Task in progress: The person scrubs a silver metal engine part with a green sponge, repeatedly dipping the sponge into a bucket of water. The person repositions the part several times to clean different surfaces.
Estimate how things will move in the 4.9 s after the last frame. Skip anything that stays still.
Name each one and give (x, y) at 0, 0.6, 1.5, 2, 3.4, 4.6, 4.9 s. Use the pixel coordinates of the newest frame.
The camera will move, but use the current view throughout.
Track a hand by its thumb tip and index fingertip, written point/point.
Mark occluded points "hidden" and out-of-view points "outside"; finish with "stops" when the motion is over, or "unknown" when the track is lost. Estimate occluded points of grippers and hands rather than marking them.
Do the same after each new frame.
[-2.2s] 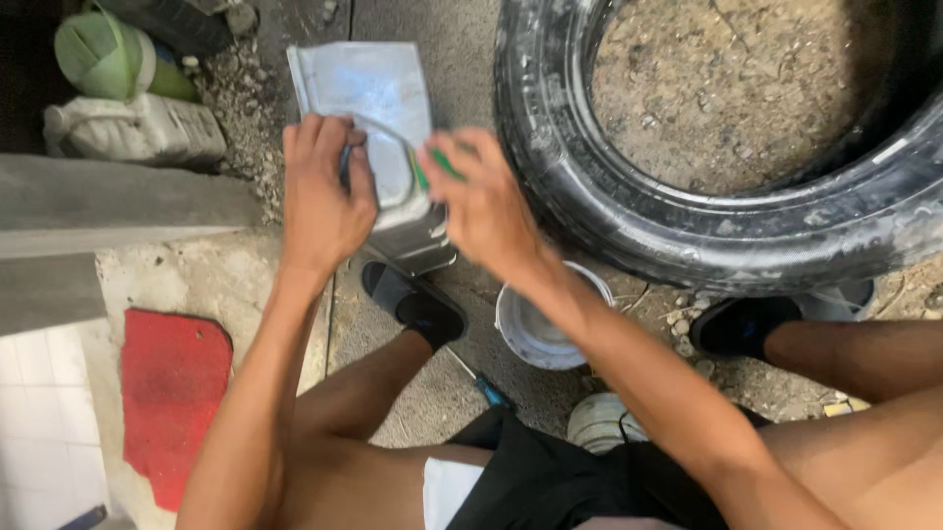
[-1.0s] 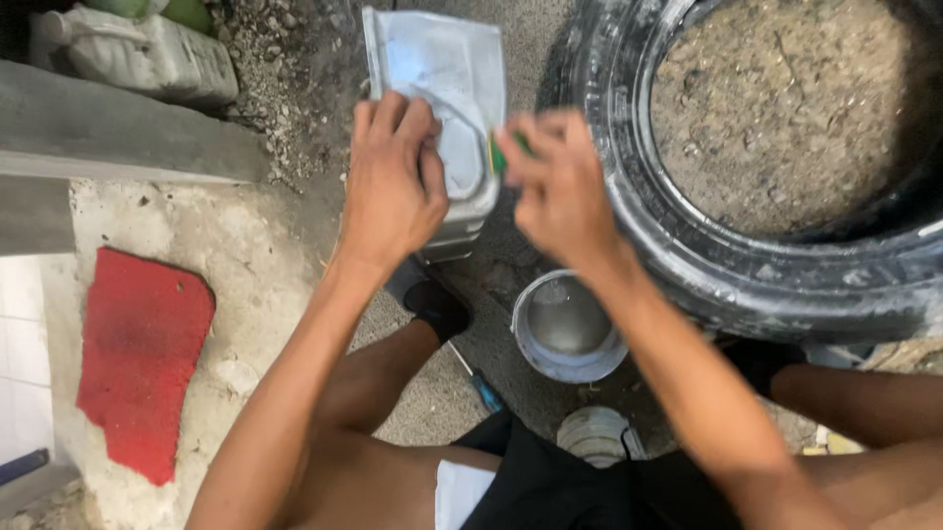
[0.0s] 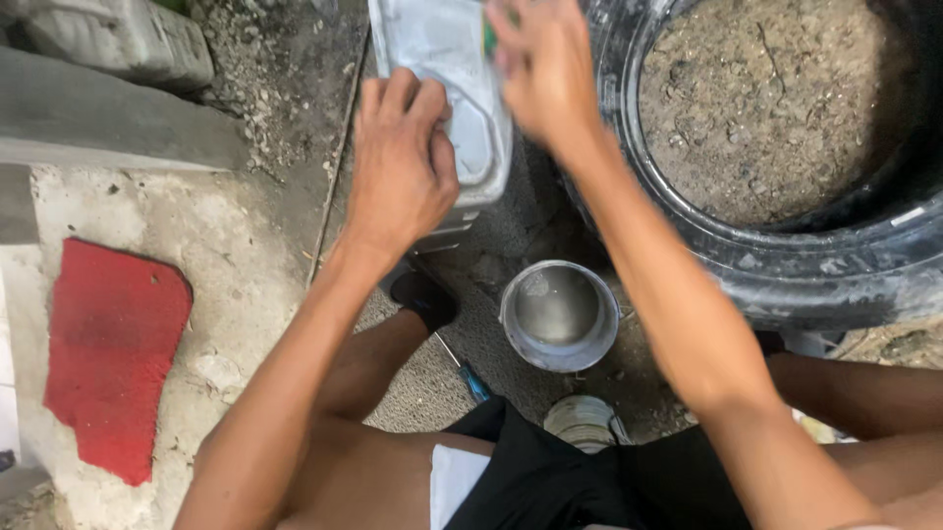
silver engine valve cover: (446, 110) (458, 129) (487, 123) (481, 121) (508, 127) (402, 127) (395, 127)
green sponge: (491, 35) (525, 147) (579, 151) (579, 145) (587, 143) (509, 157) (448, 141)
left hand: (431, 136)/(441, 114) (464, 86)/(481, 55) (496, 17)/outside (461, 14)/outside (472, 100)/(566, 107) (402, 46)/outside (392, 44)/outside
right hand: (501, 44)/(480, 4) (516, 174)/(528, 120) (568, 169)/(585, 120) (564, 165)/(579, 118) (578, 169)/(581, 118) (499, 168)/(505, 120) (462, 158)/(438, 115)

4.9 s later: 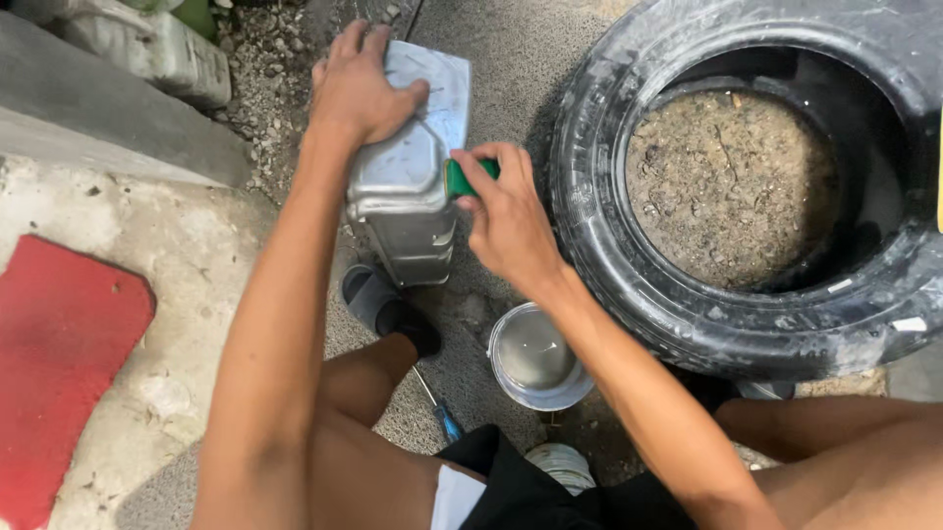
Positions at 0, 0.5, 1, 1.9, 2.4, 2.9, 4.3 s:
silver engine valve cover: (410, 162) (412, 168) (418, 160) (402, 165) (395, 165) (407, 167) (399, 182)
green sponge: (466, 177) (449, 142) (471, 186) (431, 145) (429, 146) (432, 122) (668, 130)
left hand: (421, 89)/(378, 25) (428, 95)/(383, 56) (435, 88)/(393, 31) (359, 72)/(361, 80) (353, 55)/(358, 72) (385, 78)/(384, 81) (449, 142)/(384, 49)
right hand: (476, 194)/(461, 152) (470, 193)/(446, 146) (498, 187)/(465, 158) (453, 148)/(417, 133) (449, 147)/(415, 132) (452, 140)/(425, 117) (690, 157)/(670, 118)

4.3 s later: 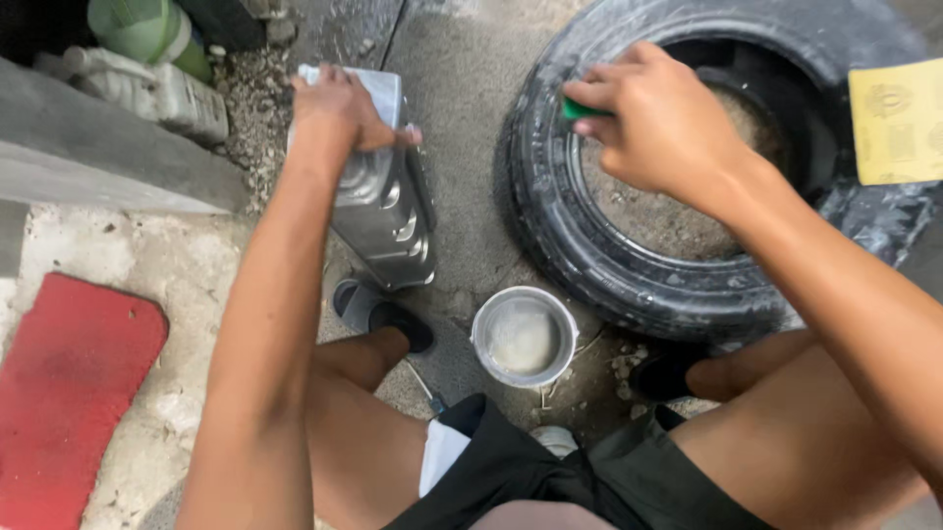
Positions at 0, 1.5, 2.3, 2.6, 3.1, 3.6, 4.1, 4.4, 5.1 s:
silver engine valve cover: (371, 184) (361, 189) (371, 180) (367, 181) (363, 173) (355, 179) (359, 165) (352, 165) (318, 172)
green sponge: (579, 107) (754, 152) (784, 155) (793, 150) (804, 142) (770, 138) (735, 147) (757, 158) (793, 152)
left hand: (412, 144)/(349, 70) (344, 184)/(368, 135) (344, 173)/(366, 124) (342, 183)/(360, 131) (354, 189)/(367, 145) (339, 196)/(351, 153) (363, 200)/(399, 163) (370, 204)/(381, 180) (309, 206)/(312, 188)
right hand: (600, 128)/(579, 97) (751, 188)/(748, 141) (770, 191)/(783, 145) (780, 190)/(790, 141) (795, 176)/(802, 125) (767, 173)/(767, 123) (735, 183)/(733, 141) (756, 190)/(755, 149) (793, 180)/(791, 144)

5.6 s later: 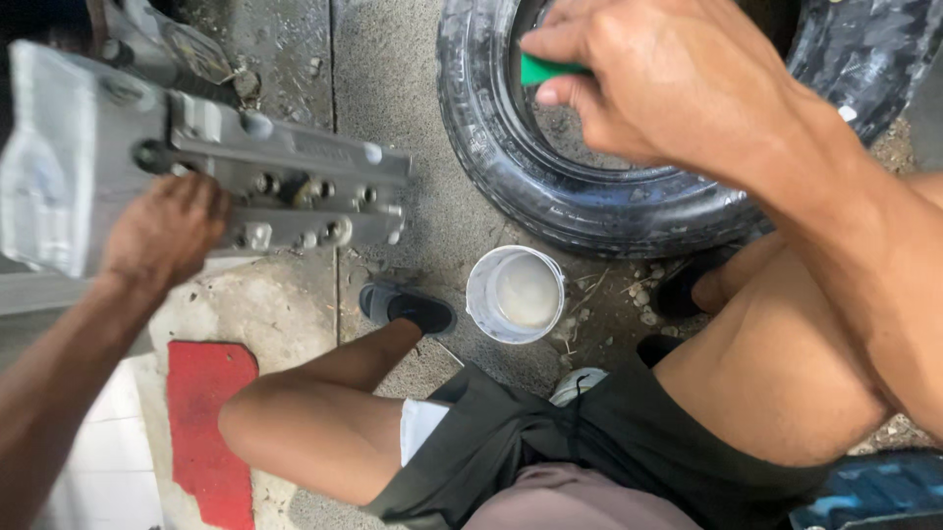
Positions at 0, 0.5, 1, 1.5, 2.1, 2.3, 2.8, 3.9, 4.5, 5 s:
silver engine valve cover: (206, 169) (344, 18) (493, 76) (481, 80) (467, 95) (464, 109) (468, 101) stops
green sponge: (545, 68) outside outside hidden hidden hidden (465, 141) (562, 17) (563, 35) (559, 30)
left hand: (209, 218)/(215, 189) (325, 130)/(288, 44) (478, 155)/(443, 120) (480, 172)/(444, 146) (452, 174)/(442, 162) (411, 180)/(372, 166) (415, 174)/(348, 173) (423, 176)/(352, 176) (428, 174)/(350, 168) (428, 170)/(348, 164)
right hand: (557, 88)/(542, 49) (605, 15)/outside (674, 5)/outside (546, 273)/(544, 270) (535, 297)/(532, 290) (517, 319)/(522, 308) (469, 154)/(466, 126) (547, 34)/(554, 22) stops

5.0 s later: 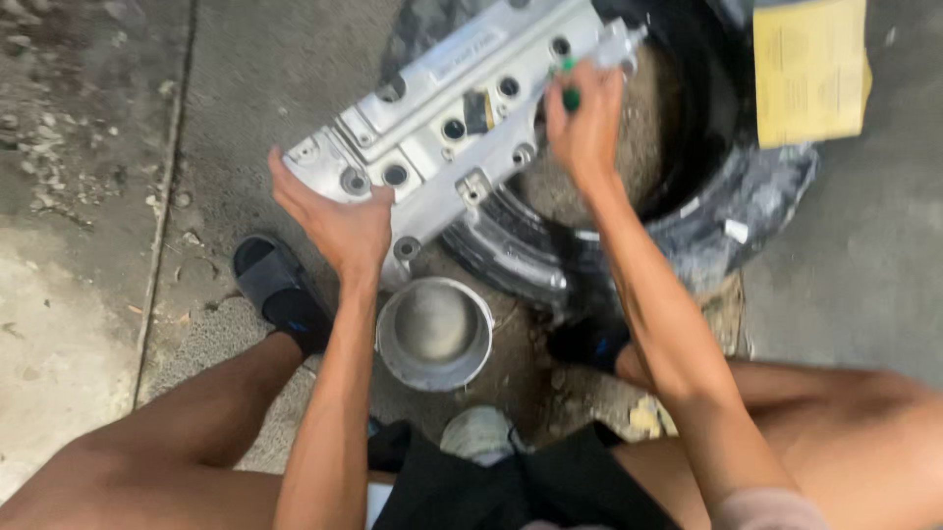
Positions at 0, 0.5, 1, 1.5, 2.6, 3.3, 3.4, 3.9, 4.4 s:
green sponge: (569, 87) (587, 88) (589, 88) (608, 88) (593, 90) (630, 51) (596, 73) (493, 128) (466, 146)
left hand: (380, 185)/(268, 147) (383, 184)/(272, 142) (443, 209)/(437, 154) (450, 230)/(455, 156) (450, 228)/(454, 157) (450, 229)/(451, 158) (449, 228)/(450, 156) (411, 198)/(377, 158) (366, 169)/(284, 155)
right hand: (555, 87)/(563, 80) (567, 89)/(579, 90) (572, 92)/(586, 82) (583, 91)/(585, 95) (567, 93)/(572, 100) (602, 58)/(607, 54) (585, 76)/(588, 73) (490, 140)/(497, 131) (436, 173)/(443, 172)

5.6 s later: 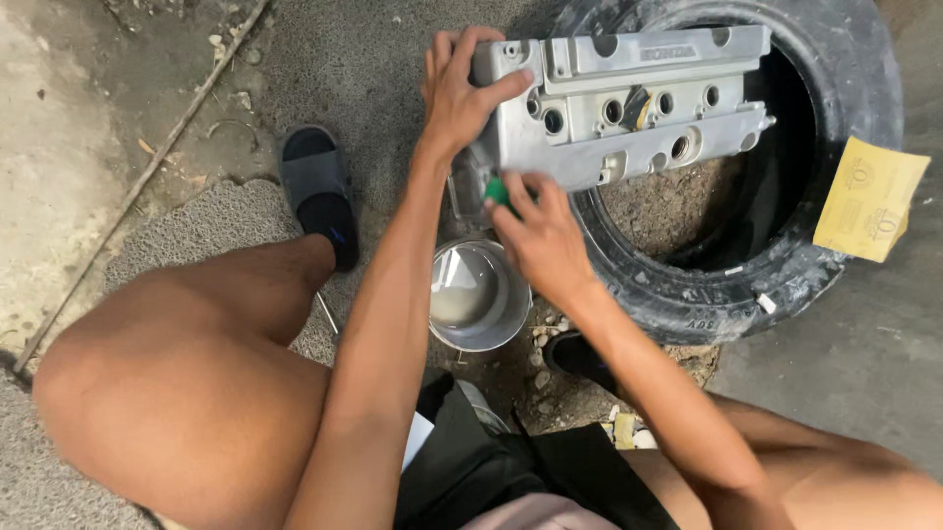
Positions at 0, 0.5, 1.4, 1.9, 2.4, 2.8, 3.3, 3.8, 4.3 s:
silver engine valve cover: (611, 112) (595, 112) (608, 129) (605, 124) (602, 123) (607, 125) (622, 135) (621, 141) (612, 140)
green sponge: (500, 193) (581, 230) hidden hidden hidden hidden (691, 198) (649, 201) (720, 161)
left hand: (529, 84)/(501, 43) (535, 81)/(505, 39) (536, 120)/(504, 76) (546, 113)/(515, 68) (558, 115)/(524, 69) (558, 118)/(529, 76) (522, 133)/(497, 94) (502, 152)/(484, 120) (489, 148)/(474, 116)
right hand: (499, 223)/(494, 204) (569, 241)/(576, 232) (461, 277)/(460, 273) (496, 243)/(482, 222) (494, 243)/(483, 222) (503, 271)/(494, 252) (693, 183)/(703, 175) (672, 181)/(674, 175) (716, 150)/(725, 133)

